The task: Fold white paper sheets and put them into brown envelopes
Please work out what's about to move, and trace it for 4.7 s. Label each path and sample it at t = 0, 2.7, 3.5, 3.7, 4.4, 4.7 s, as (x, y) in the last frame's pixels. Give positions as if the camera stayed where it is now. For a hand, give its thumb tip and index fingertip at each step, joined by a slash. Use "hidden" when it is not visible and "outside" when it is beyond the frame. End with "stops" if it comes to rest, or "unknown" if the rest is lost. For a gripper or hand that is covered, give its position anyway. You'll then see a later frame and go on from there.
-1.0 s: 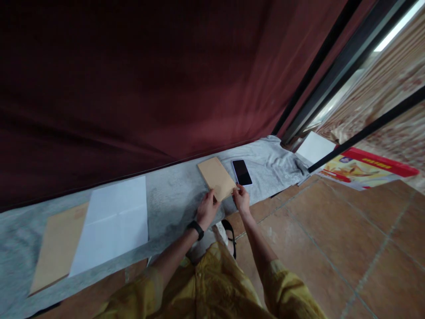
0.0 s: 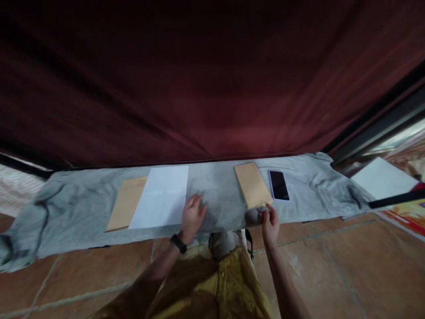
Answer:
white paper sheet: (163, 195) (198, 202) (196, 191) (201, 210) (202, 203) (205, 200)
left hand: (203, 206)/(202, 197) (180, 199)/(179, 200) (175, 206)/(177, 208) (176, 217)/(184, 213) (181, 214)/(189, 206) (181, 213)/(186, 208)
right hand: (265, 210)/(265, 205) (220, 199)/(223, 200) (219, 204)/(218, 201) (222, 217)/(218, 215) (222, 213)/(217, 204) (226, 214)/(221, 209)

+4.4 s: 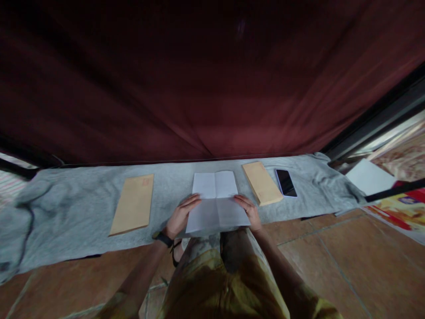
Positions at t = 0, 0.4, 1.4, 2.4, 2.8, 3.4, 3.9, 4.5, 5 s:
white paper sheet: (216, 200) (218, 197) (218, 190) stops
left hand: (195, 211)/(204, 203) (195, 211)/(199, 206) (207, 197)/(210, 187) (215, 190)/(213, 180) (208, 192)/(206, 181) (202, 194)/(200, 184) (197, 195)/(194, 185) (221, 190)/(221, 181) (201, 191)/(197, 182)
right hand: (237, 210)/(231, 200) (240, 210)/(235, 206) (238, 198)/(238, 189) (221, 189)/(222, 180) (227, 190)/(228, 181) (216, 191)/(217, 181) (224, 194)/(225, 184) stops

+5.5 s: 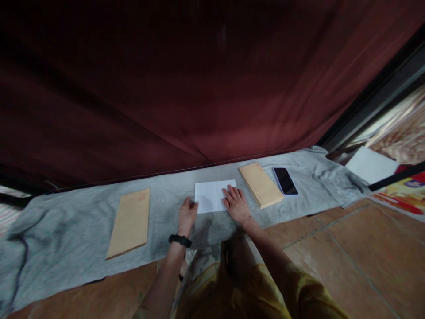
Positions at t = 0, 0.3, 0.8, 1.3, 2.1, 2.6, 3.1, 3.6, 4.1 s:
white paper sheet: (215, 196) (215, 195) (216, 180) (217, 196) stops
left hand: (198, 203)/(195, 199) (202, 200)/(198, 202) (193, 188)/(197, 187) (210, 211)/(213, 199) (221, 206)/(222, 194) (224, 213)/(223, 203) (222, 219)/(225, 211) (217, 206)/(217, 194) (217, 206)/(217, 194)

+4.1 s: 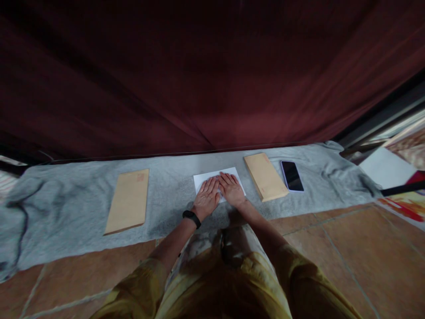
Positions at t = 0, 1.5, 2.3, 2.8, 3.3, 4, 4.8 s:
left hand: (218, 194)/(218, 182) (222, 189)/(220, 177) (209, 186)/(205, 175) (199, 194)/(197, 183) (199, 192)/(196, 181) (192, 192)/(195, 181) (205, 198)/(213, 186)
right hand: (220, 186)/(217, 177) (229, 189)/(229, 179) (229, 189)/(230, 179) (237, 187)/(237, 179) (238, 189)/(235, 182) (227, 198)/(221, 191) (216, 205)/(212, 196)

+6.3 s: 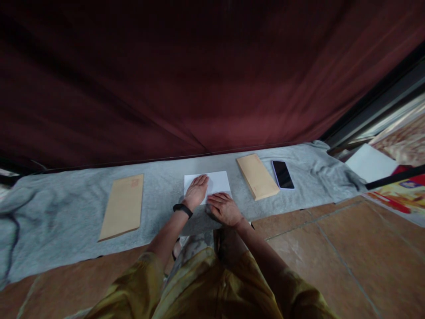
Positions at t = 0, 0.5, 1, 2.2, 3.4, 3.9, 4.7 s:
white paper sheet: (208, 188) (207, 188) (207, 188) (208, 188) hidden (209, 198) (212, 195)
left hand: (205, 187)/(209, 179) (207, 208)/(211, 198) (209, 212)/(211, 199) (207, 192)/(208, 182) (192, 197)/(189, 185) (188, 206)/(184, 189) (200, 204)/(201, 204)
right hand: (211, 208)/(206, 203) (214, 199)/(209, 196) (208, 188)/(203, 181) (207, 199)/(205, 190) unknown

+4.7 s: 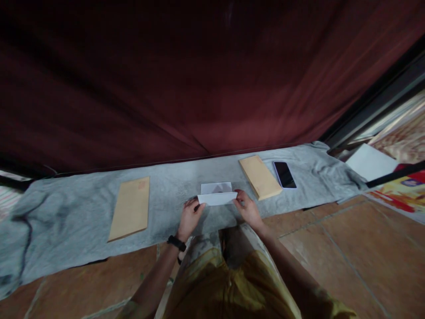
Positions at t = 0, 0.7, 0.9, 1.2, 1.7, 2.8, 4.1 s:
left hand: (205, 204)/(206, 205) (205, 200)/(203, 205) (205, 200)/(203, 204) (204, 200)/(200, 194) (213, 201)/(215, 188) (213, 202)/(215, 190) (218, 202)/(218, 191)
right hand: (234, 201)/(234, 193) (234, 196)/(233, 187) (233, 196)/(233, 188) (231, 197)/(229, 188) (216, 199)/(213, 189) (225, 201)/(227, 189) (226, 194)/(221, 188)

